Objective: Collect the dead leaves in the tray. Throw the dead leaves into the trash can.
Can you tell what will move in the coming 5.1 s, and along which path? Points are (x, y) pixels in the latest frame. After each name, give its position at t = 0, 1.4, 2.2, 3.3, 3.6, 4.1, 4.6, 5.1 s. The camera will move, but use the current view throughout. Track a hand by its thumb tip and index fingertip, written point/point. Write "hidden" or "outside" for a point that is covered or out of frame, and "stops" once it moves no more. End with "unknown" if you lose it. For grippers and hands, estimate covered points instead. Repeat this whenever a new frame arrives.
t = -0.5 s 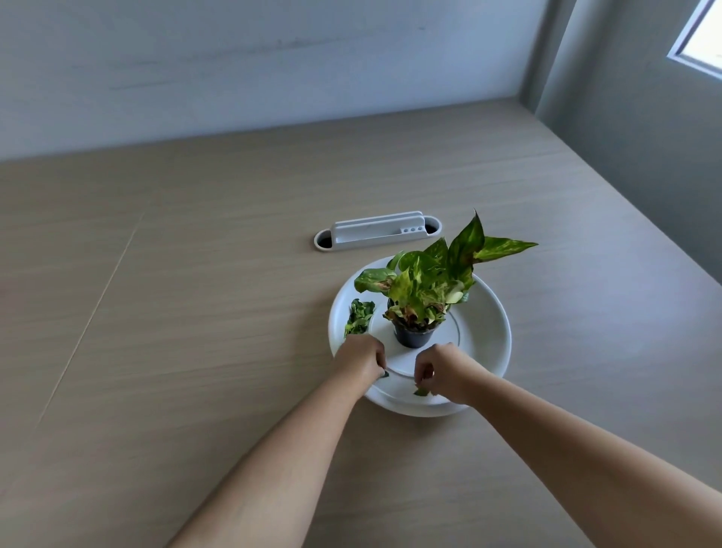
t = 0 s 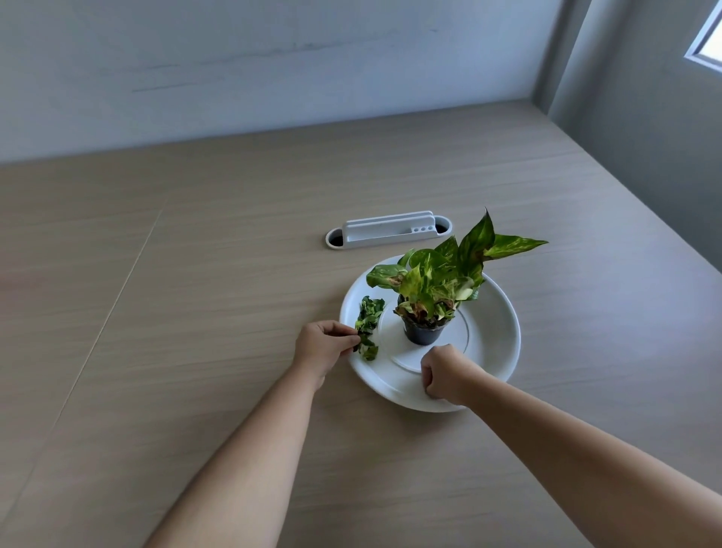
small dead leaf scrap: (358, 342) outside hidden hidden hidden hidden hidden hidden
left hand: (359, 341)/(357, 334) outside outside (401, 408)/(388, 365) (377, 401)/(383, 382) (363, 381)/(375, 356) (377, 378)/(391, 354) (416, 399)/(413, 382)
right hand: (437, 381)/(431, 390) outside outside (511, 418)/(497, 388) (463, 409)/(446, 395) (463, 419)/(441, 388) (459, 427)/(441, 381) (516, 378)/(471, 373)

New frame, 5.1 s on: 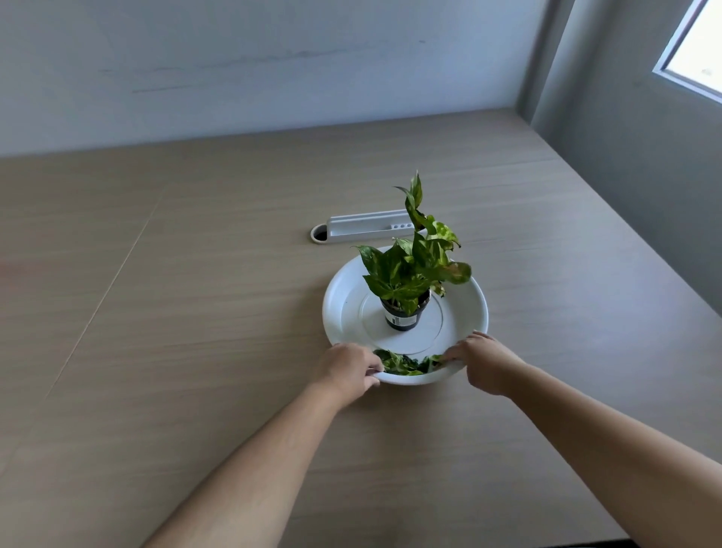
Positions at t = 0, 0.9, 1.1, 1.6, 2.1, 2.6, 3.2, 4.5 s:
bunch of green leaf scraps: (388, 359) (376, 332) (378, 338) outside hidden outside hidden hidden
bunch of dark leaf scraps: (428, 364) (409, 325) (425, 335) outside hidden outside hidden hidden
left hand: (382, 377)/(381, 363) (370, 340)/(375, 341) (371, 339)/(378, 341) (643, 410)/(647, 411) outside outside outside (380, 357)/(390, 359)
right hand: (473, 359)/(435, 356) (435, 342)/(426, 342) (448, 340)/(438, 339) outside outside outside outside (415, 361)/(415, 358)

